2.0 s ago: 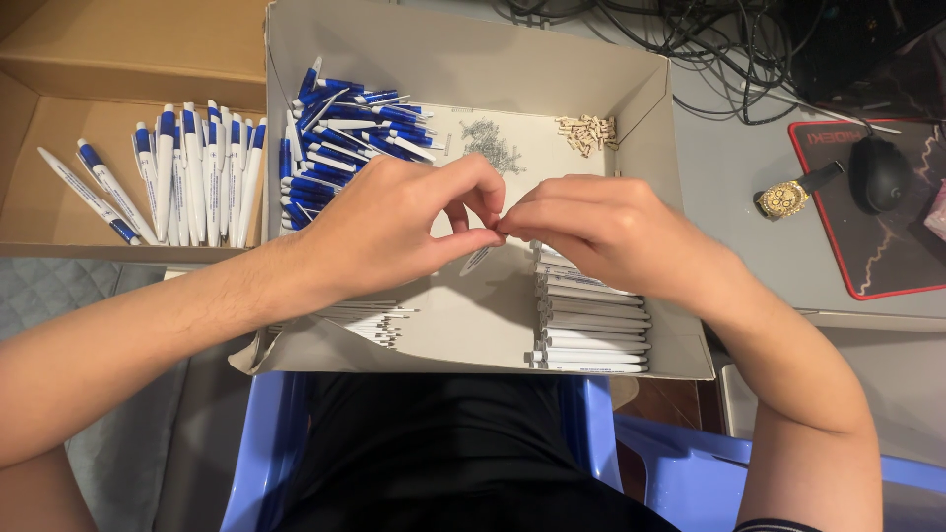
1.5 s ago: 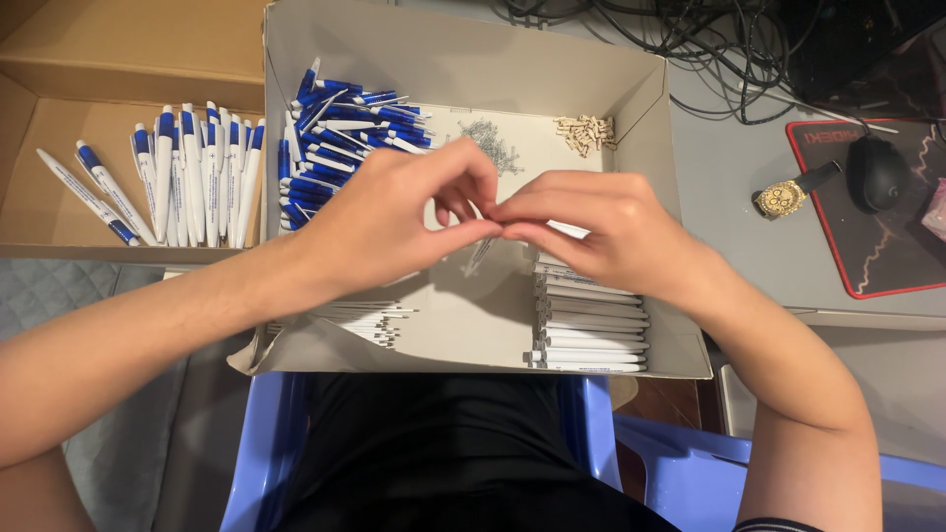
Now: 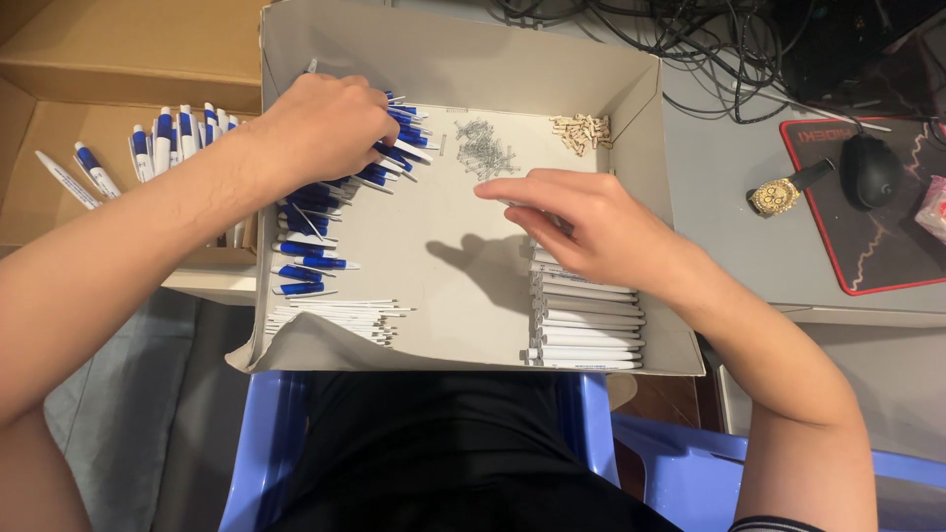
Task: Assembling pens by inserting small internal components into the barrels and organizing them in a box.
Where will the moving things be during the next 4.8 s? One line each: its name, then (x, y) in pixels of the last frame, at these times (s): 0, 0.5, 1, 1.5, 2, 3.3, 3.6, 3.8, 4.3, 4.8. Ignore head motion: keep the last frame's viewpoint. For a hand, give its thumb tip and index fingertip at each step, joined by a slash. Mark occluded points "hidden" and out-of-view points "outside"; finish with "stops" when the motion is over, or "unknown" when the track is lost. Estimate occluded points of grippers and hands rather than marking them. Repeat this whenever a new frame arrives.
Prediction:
white pen barrel: (517, 204) (513, 198) (519, 198) (527, 211) (528, 220) (502, 228) (504, 229) (506, 233) stops
blue pen cap with white clip: hidden hidden (438, 173) (454, 196) (461, 210) (411, 228) (413, 233) stops
left hand: (371, 152)/(381, 143) (377, 141)/(382, 148) (440, 180)/(437, 166) (456, 205)/(453, 187) (463, 218)/(457, 203) (432, 234)/(438, 228) (432, 241)/(441, 234) (434, 244)/(444, 235) (435, 250)/(447, 238) (431, 249)/(439, 244)
right hand: (514, 212)/(482, 193) (514, 208)/(475, 178) (517, 206)/(480, 168) (516, 212)/(475, 179) (507, 228)/(475, 192) (559, 236)/(546, 229) (558, 231)/(543, 233) (554, 234)/(538, 243) (552, 235)/(543, 255) (555, 235)/(549, 257)

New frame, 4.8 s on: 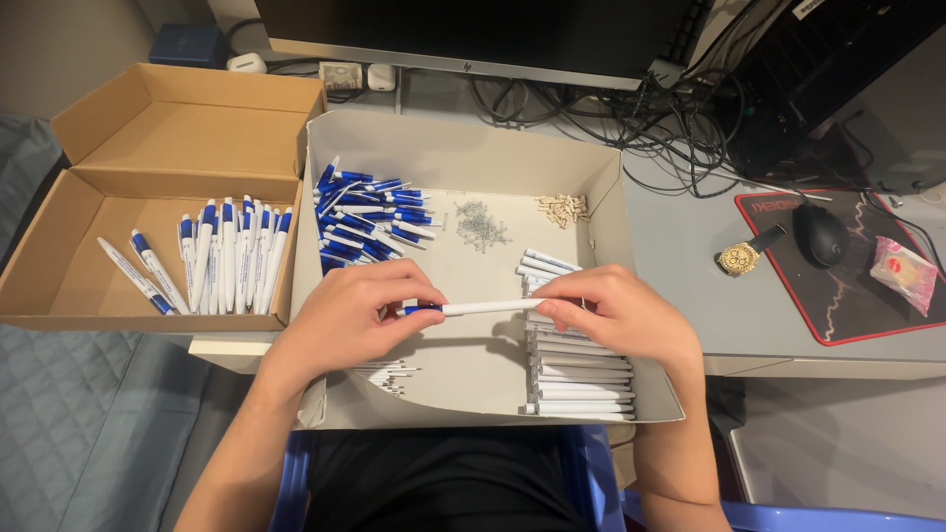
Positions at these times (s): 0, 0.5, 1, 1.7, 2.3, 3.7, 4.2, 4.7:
right hand: (543, 301)/(539, 321) (552, 305)/(538, 294) (555, 304)/(540, 304) (551, 297)/(545, 317) (556, 292)/(559, 321) (547, 294)/(564, 332) (553, 292)/(560, 336) (549, 304)/(536, 308)

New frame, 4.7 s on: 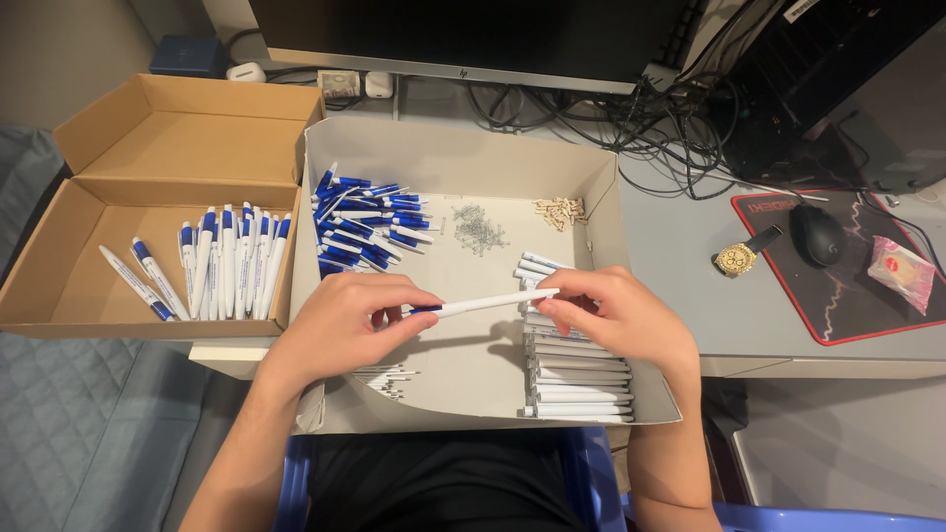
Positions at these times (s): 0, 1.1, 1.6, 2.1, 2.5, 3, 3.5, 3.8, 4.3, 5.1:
right hand: (546, 306)/(533, 310) (546, 301)/(552, 330) (546, 301)/(557, 334) (547, 309)/(533, 310) (546, 303)/(538, 323) (545, 300)/(557, 333) (548, 311)/(535, 314) (546, 307)/(536, 325) (543, 307)/(562, 337) (546, 304)/(555, 341)

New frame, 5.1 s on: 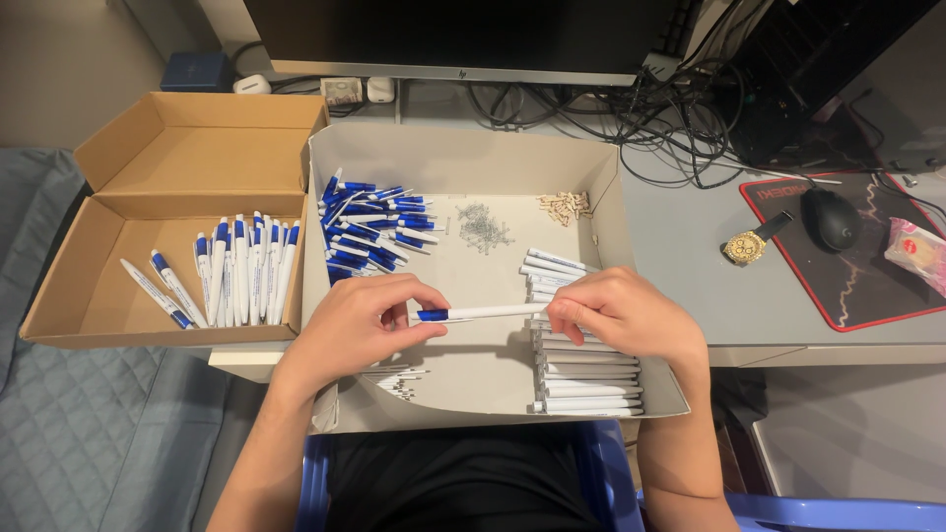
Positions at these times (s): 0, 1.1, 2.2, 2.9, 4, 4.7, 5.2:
right hand: (550, 299)/(561, 335) (550, 302)/(541, 322) (554, 298)/(553, 328) (552, 305)/(534, 317) (552, 299)/(561, 334) (547, 306)/(553, 332) (551, 307)/(548, 325)

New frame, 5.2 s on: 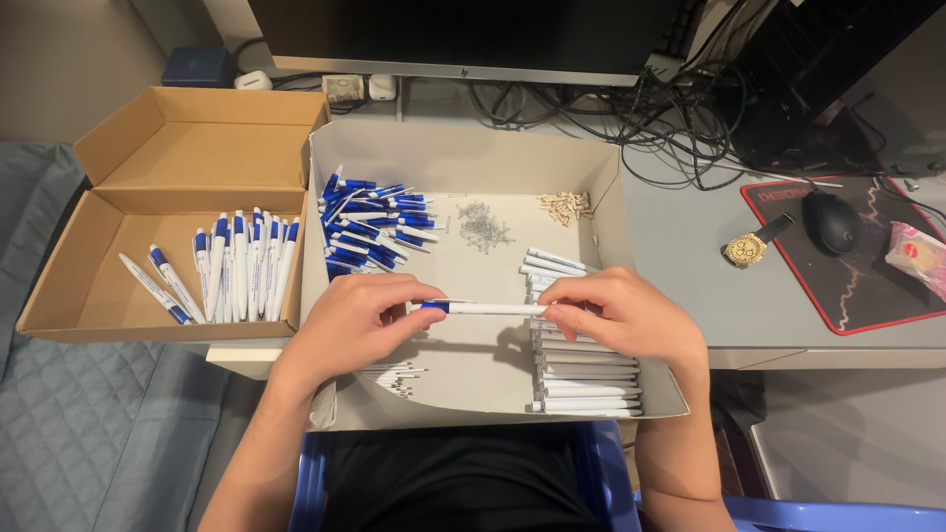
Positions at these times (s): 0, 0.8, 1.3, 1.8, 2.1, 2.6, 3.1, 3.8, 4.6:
white pen barrel: (500, 309) (500, 310) (501, 309) (380, 297) (280, 230) (245, 239) (248, 248) hidden hidden
blue pen cap with white clip: (433, 306) (435, 310) (433, 307) (304, 232) (218, 146) (216, 169) (227, 171) hidden hidden
left hand: (436, 311)/(449, 301) (441, 319)/(451, 306) (439, 320)/(450, 300) (332, 243)/(339, 236) (233, 153)/(222, 122) (224, 175)/(231, 162) (233, 181)/(238, 154) (289, 217)/(266, 203) (390, 362)/(384, 350)
right hand: (551, 306)/(547, 325) (553, 308)/(564, 337) (552, 311)/(562, 337) (551, 317)/(545, 330) stops

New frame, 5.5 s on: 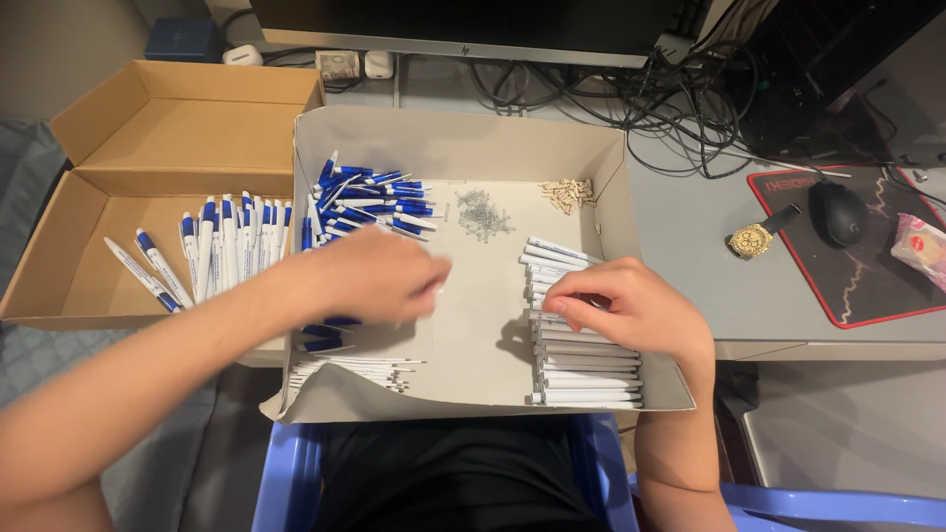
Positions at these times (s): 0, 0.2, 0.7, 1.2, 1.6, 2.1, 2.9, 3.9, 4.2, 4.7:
thin white ink refill: (439, 287) (448, 225) (444, 211) (451, 209) (456, 205) (508, 283) (535, 323) (531, 324) (533, 312) (526, 280)
small metal spring: hidden hidden hidden hidden (466, 202) (530, 268) (545, 305) (544, 310) (540, 310) hidden
left hand: (425, 295)/(419, 293) (438, 222)/(439, 222) (441, 218)/(440, 199) (441, 217)/(442, 200) (451, 214)/(453, 194) (507, 298)/(519, 261) (526, 315)/(537, 299) (521, 315)/(519, 302) (524, 311)/(531, 296) (517, 284)/(509, 280)

